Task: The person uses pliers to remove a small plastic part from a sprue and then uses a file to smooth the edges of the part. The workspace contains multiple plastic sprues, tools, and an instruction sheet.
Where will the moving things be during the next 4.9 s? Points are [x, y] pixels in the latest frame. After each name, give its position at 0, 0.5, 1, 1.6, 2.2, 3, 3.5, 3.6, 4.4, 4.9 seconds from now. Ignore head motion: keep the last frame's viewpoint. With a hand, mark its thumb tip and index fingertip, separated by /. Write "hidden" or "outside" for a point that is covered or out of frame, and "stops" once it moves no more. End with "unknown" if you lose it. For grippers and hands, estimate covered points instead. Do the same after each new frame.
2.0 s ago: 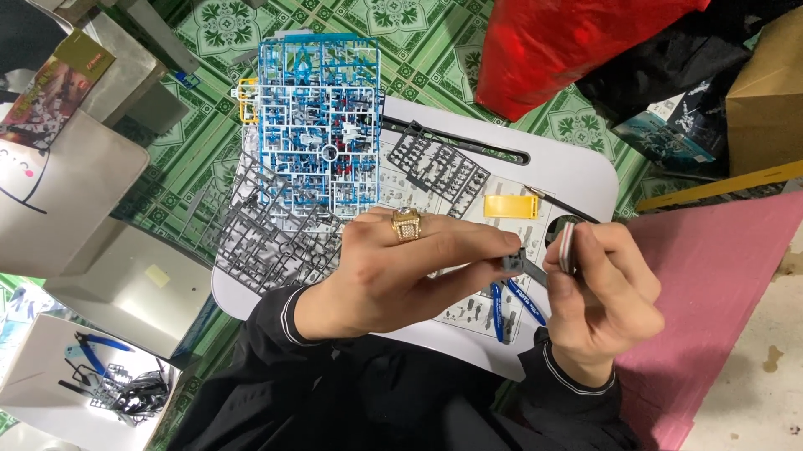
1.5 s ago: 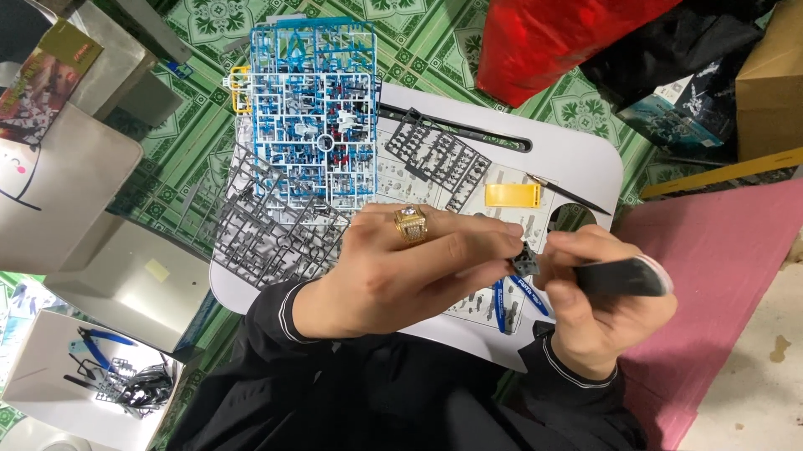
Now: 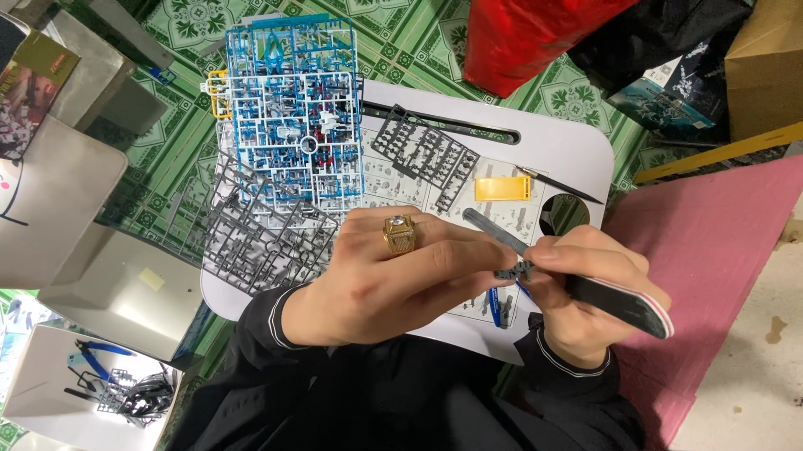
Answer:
black sanding stick with pink-white edge: [607, 298] [608, 297] [604, 289] [605, 292] [588, 263] [580, 262] [575, 263] [574, 264] [578, 277] [580, 275]
small dark gray plastic model part: [514, 271] [514, 269] [515, 268] [517, 265] [507, 261] [501, 260] [500, 261] [499, 263] [503, 278] [505, 276]
left hand: [496, 279]/[501, 258] [517, 290]/[510, 256] [513, 298]/[507, 252] [517, 278]/[515, 251] [503, 272]/[506, 245] [499, 269]/[501, 242] [500, 268]/[501, 242] [497, 268]/[500, 242] [498, 280]/[501, 264] [495, 273]/[506, 258]
right hand: [526, 269]/[540, 255] [532, 274]/[543, 251] [530, 273]/[534, 252] [533, 270]/[534, 257] [550, 271]/[562, 225] [543, 268]/[555, 234] [540, 270]/[547, 232] [542, 277]/[545, 236] [548, 293]/[547, 252] [552, 283]/[551, 251]

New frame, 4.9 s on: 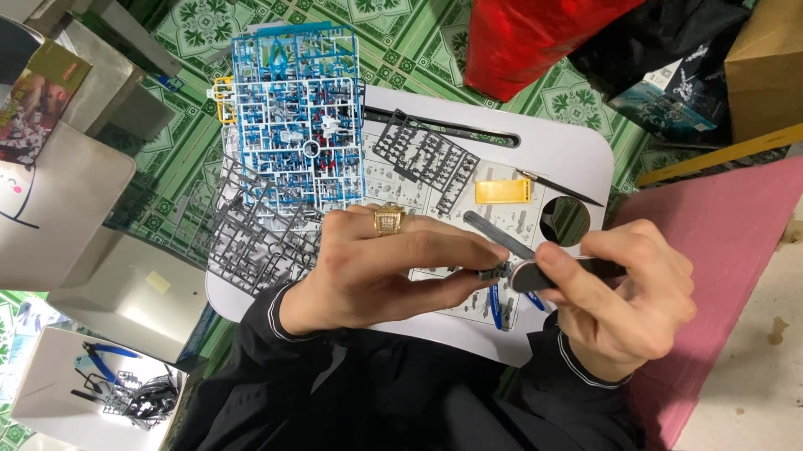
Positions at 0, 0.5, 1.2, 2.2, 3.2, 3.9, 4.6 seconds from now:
black sanding stick with pink-white edge: [572, 272] [570, 278] [502, 340] [483, 364] [480, 358] [487, 358] [477, 360]
small dark gray plastic model part: [496, 272] [492, 285] [409, 353] [398, 367] hidden [395, 357] [394, 369]
left hand: [487, 270]/[496, 254] [485, 284]/[493, 265] [405, 357]/[410, 334] [393, 366]/[398, 356] [389, 365]/[397, 355] [381, 361]/[392, 349] [383, 373]/[396, 351]
right hand: [545, 280]/[544, 249] [536, 294]/[539, 253] [472, 355]/[474, 315] [464, 376]/[468, 343] [453, 364]/[462, 339] [463, 361]/[471, 340] [459, 367]/[464, 345]

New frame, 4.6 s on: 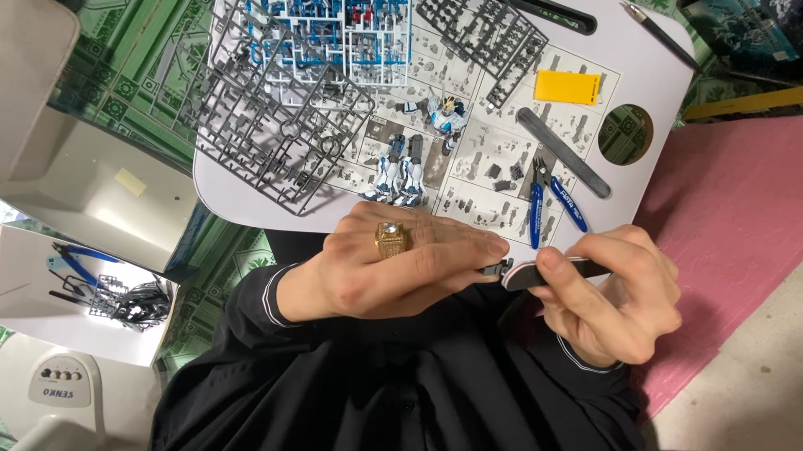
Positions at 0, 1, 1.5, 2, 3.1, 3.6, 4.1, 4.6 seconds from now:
black sanding stick with pink-white edge: [563, 271] [619, 199] [611, 194] [594, 192] [601, 287] [546, 256] [537, 261] [524, 261]
small dark gray plastic model part: [496, 268] [453, 223] hidden hidden [476, 183] stops
small gray plastic model part: [516, 172] [516, 172] [516, 172] [516, 172] [532, 253] [495, 247] [484, 251] [484, 256]
left hand: [476, 273]/[494, 247] [449, 229]/[455, 217] [496, 203]/[492, 189] [527, 182]/[519, 153] [530, 261]/[535, 235] [490, 253]/[495, 239] [480, 257]/[490, 236] [472, 250]/[484, 237]
right hand: [539, 277]/[546, 253] [613, 193]/[624, 168] [610, 189]/[614, 170] [589, 187]/[599, 170] [537, 257]/[541, 242] [526, 265]/[533, 237] [517, 268]/[521, 251] [500, 269]/[505, 249]

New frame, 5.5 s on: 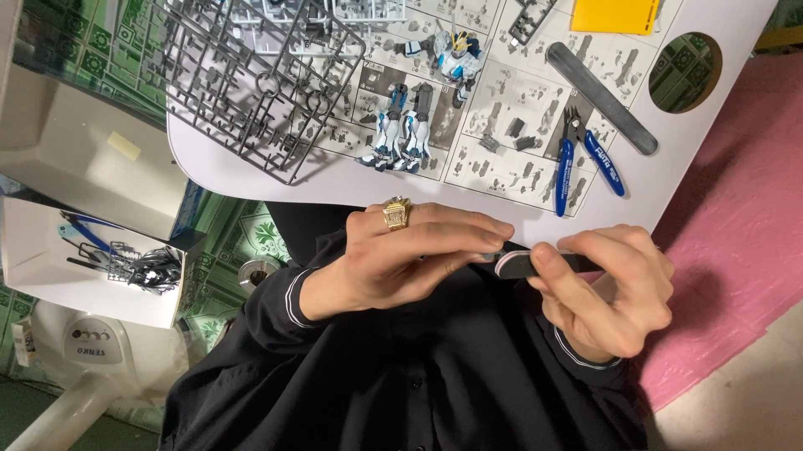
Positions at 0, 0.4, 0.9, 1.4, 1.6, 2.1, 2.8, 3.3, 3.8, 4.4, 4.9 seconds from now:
black sanding stick with pink-white edge: [555, 263] [566, 257] [557, 264] [548, 243] [551, 254] [541, 255] [546, 245] [552, 247] [545, 247] [547, 248] [534, 255]
small gray plastic model part: [492, 256] [490, 248] [495, 254] [480, 244] [485, 241] [485, 236] [487, 236] [488, 239] [490, 247] stops
left hand: [483, 250]/[497, 239] [483, 247]/[487, 232] [482, 246]/[496, 236] [477, 239]/[481, 229] [478, 239]/[484, 228] [475, 237]/[481, 224] [484, 263]/[483, 223] [481, 255]/[480, 229] [485, 258]/[483, 231] [475, 254]/[473, 232] [479, 251]/[483, 237]
right hand: [532, 272]/[539, 250] [547, 266]/[551, 242] [541, 278]/[545, 250] [526, 251]/[528, 227] [533, 266]/[536, 239] [518, 260]/[528, 240] [521, 254]/[533, 230] [534, 259]/[542, 229] [520, 260]/[528, 230] [525, 254]/[534, 235] [518, 260]/[524, 241]

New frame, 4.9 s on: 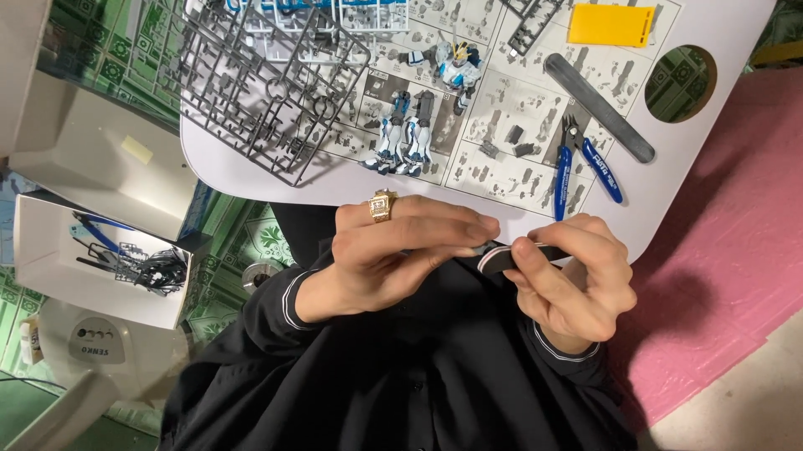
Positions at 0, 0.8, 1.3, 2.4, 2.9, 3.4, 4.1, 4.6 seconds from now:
black sanding stick with pink-white edge: [529, 256] [546, 265] [519, 297] [587, 260] [534, 233] [517, 226] [530, 229] [525, 225]
small gray plastic model part: [481, 248] [487, 243] [487, 235] [489, 234] [485, 216] [487, 216] stops
left hand: [473, 247]/[477, 234] [478, 253]/[478, 231] [479, 246]/[477, 228] [479, 252]/[479, 232] [479, 231]/[466, 212] [472, 224]/[474, 210] [476, 224]/[483, 205] [476, 214]/[486, 199]
right hand: [513, 261]/[520, 242] [550, 276]/[552, 230] [490, 277]/[501, 242] [497, 233]/[505, 230] [531, 245]/[554, 197] [510, 235]/[536, 193] [526, 239]/[526, 201] [525, 236]/[523, 205]

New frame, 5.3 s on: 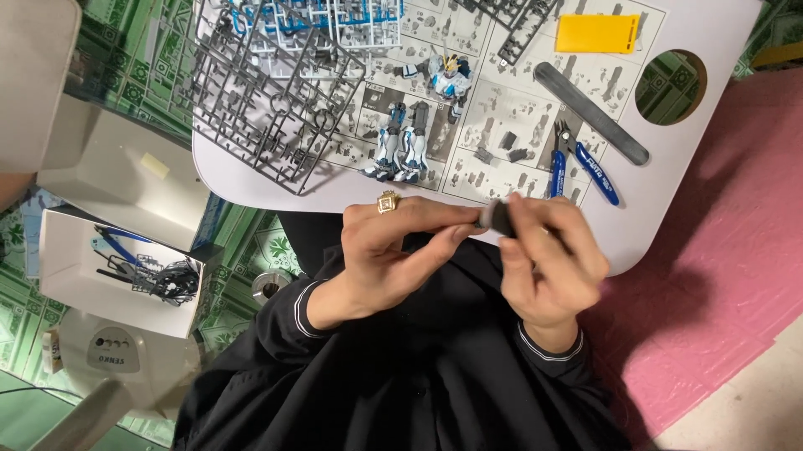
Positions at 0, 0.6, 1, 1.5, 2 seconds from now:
black sanding stick with pink-white edge: [509, 220] [547, 246] [551, 234] [529, 224] [537, 223]
small gray plastic model part: [481, 222] [492, 235] [493, 239] [489, 240] [479, 212]
left hand: [468, 226]/[476, 212] [483, 247]/[486, 235] [484, 245]/[488, 231] [484, 241]/[485, 229] [480, 230]/[473, 190]
right hand: [505, 228]/[508, 197] [486, 240]/[503, 221] [494, 242]/[504, 226] [491, 244]/[485, 228] [506, 230]/[490, 220]

